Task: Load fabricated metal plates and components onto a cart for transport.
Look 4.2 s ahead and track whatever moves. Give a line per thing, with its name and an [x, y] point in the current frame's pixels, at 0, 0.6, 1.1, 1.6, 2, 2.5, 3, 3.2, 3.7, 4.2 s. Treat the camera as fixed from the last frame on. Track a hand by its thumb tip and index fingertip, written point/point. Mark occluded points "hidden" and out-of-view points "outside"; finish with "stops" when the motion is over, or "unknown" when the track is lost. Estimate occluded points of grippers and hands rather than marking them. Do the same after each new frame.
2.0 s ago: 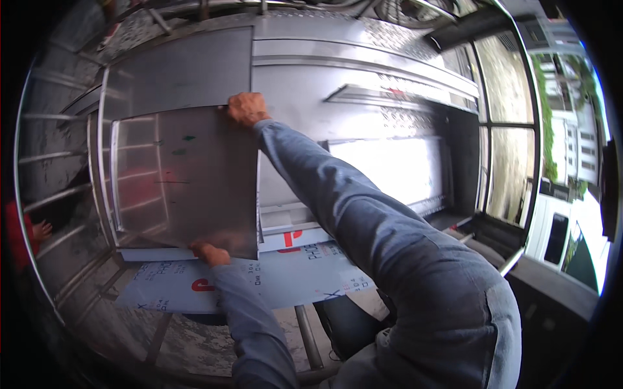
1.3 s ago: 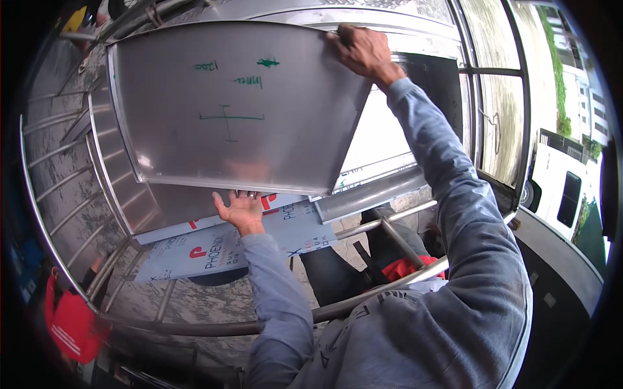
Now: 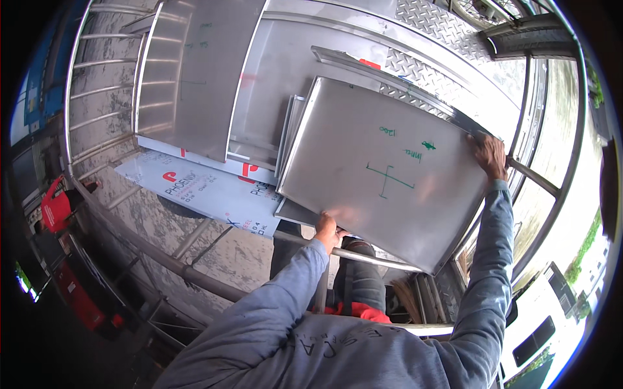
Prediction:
small steel panel with green markings: [387, 170] [368, 154] [375, 140] stops
large steel panel with faint markings: [195, 78] [195, 78] [195, 78] [195, 78] [180, 83] [215, 101] [222, 88] [216, 94] [207, 111] [211, 115]
left hand: [330, 208]/[341, 205] [366, 210]/[361, 201] [318, 147]/[315, 141] [136, 229]/[130, 233] [140, 235]/[148, 229] [138, 235]/[136, 235] [130, 231]/[127, 232] [133, 228]/[129, 228] [133, 230]/[128, 229] [153, 223]/[136, 193]
right hand: [473, 133]/[479, 137] [464, 126]/[464, 126] [407, 182]/[401, 173] [242, 110]/[254, 105] [227, 98]/[231, 102] [279, 121]/[280, 121] [286, 110]/[288, 122] [282, 107]/[283, 127] [275, 125]/[274, 147] [272, 125]/[279, 140]

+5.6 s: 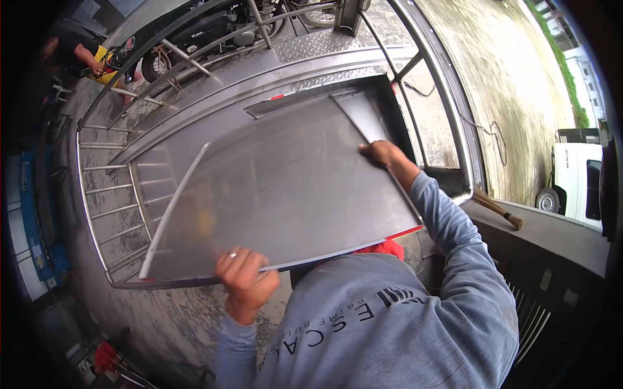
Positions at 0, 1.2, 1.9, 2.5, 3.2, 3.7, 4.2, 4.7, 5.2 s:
large steel panel with faint markings: [282, 190] [311, 168] stops
left hand: [261, 261]/[257, 266] [382, 229]/[378, 223] [258, 355]/[254, 352] [243, 383]/[235, 380] [210, 388]/[209, 386] [185, 376]/[182, 373] [201, 365]/[199, 361] [202, 364]/[202, 362] [152, 343]/[156, 334]
right hand: [358, 144]/[366, 154] [414, 137]/[398, 129] [229, 307]/[217, 314] [182, 352]/[183, 357] [195, 344]/[194, 342] [240, 343]/[242, 335] [255, 330]/[255, 320] [235, 326]/[235, 322] [201, 324]/[202, 316]

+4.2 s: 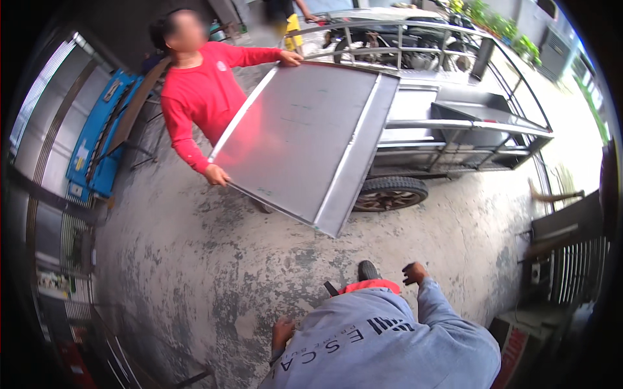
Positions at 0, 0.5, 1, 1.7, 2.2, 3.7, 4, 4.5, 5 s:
large flanged steel panel with Phoenix film backing: [307, 141] [307, 141] [307, 141] [384, 101] [387, 97] [398, 62] [402, 46] [387, 36] [380, 52]
left hand: [295, 320]/[292, 315] [302, 315]/[303, 314] [285, 213]/[287, 217] [366, 130]/[354, 132] [402, 102]/[388, 103] [400, 54]/[389, 56] [393, 39]/[385, 42] [378, 28]/[369, 37] [289, 58]/[305, 56]
right hand: [400, 280]/[401, 269] [408, 243]/[405, 241] [453, 145]/[452, 142] [426, 94]/[432, 103] [425, 99]/[429, 105] [439, 64]/[435, 64] [438, 50]/[427, 51] [428, 39]/[419, 42] [429, 42]/[422, 50]

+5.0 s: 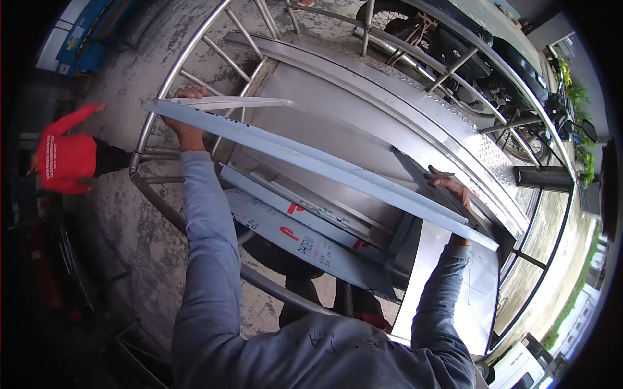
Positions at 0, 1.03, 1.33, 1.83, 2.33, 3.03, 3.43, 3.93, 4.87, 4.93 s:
large flanged steel panel with Phoenix film backing: [316, 156] [348, 115] [353, 115] [363, 101] [339, 134] [330, 156] [329, 153] [336, 151] [314, 145] [314, 145]
left hand: [158, 100]/[190, 90] [197, 110]/[213, 101] [210, 111]/[220, 102] [242, 55]/[238, 58] [276, 74]/[272, 81] [275, 72]/[268, 81] [266, 62]/[262, 68] [274, 85]/[271, 92] [269, 166]/[265, 167] [300, 177]/[296, 178]
right hand: [449, 196]/[433, 175] [449, 171]/[452, 168] [442, 169]/[436, 166] [447, 147]/[431, 148] [421, 153]/[405, 157] [416, 150]/[410, 152] [423, 140]/[408, 139] [413, 148]/[404, 153] [352, 200]/[355, 183] [359, 213]/[358, 199]

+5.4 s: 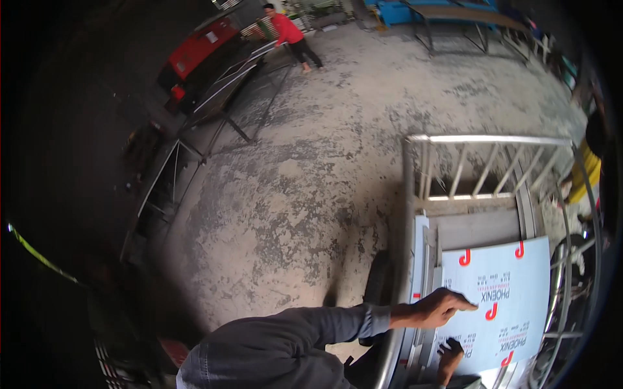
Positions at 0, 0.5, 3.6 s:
left hand: [450, 306]/[470, 303] [212, 265]/[213, 259] [234, 81]/[231, 87]
right hand: [449, 344]/[450, 336] [371, 293]/[373, 293] [243, 62]/[243, 62]

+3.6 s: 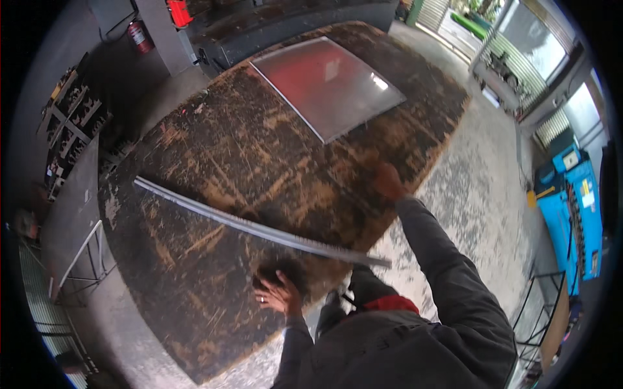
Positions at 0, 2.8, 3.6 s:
long narrow metal strip: [258, 230] outside hidden
left hand: [279, 269]/[257, 274] outside unknown

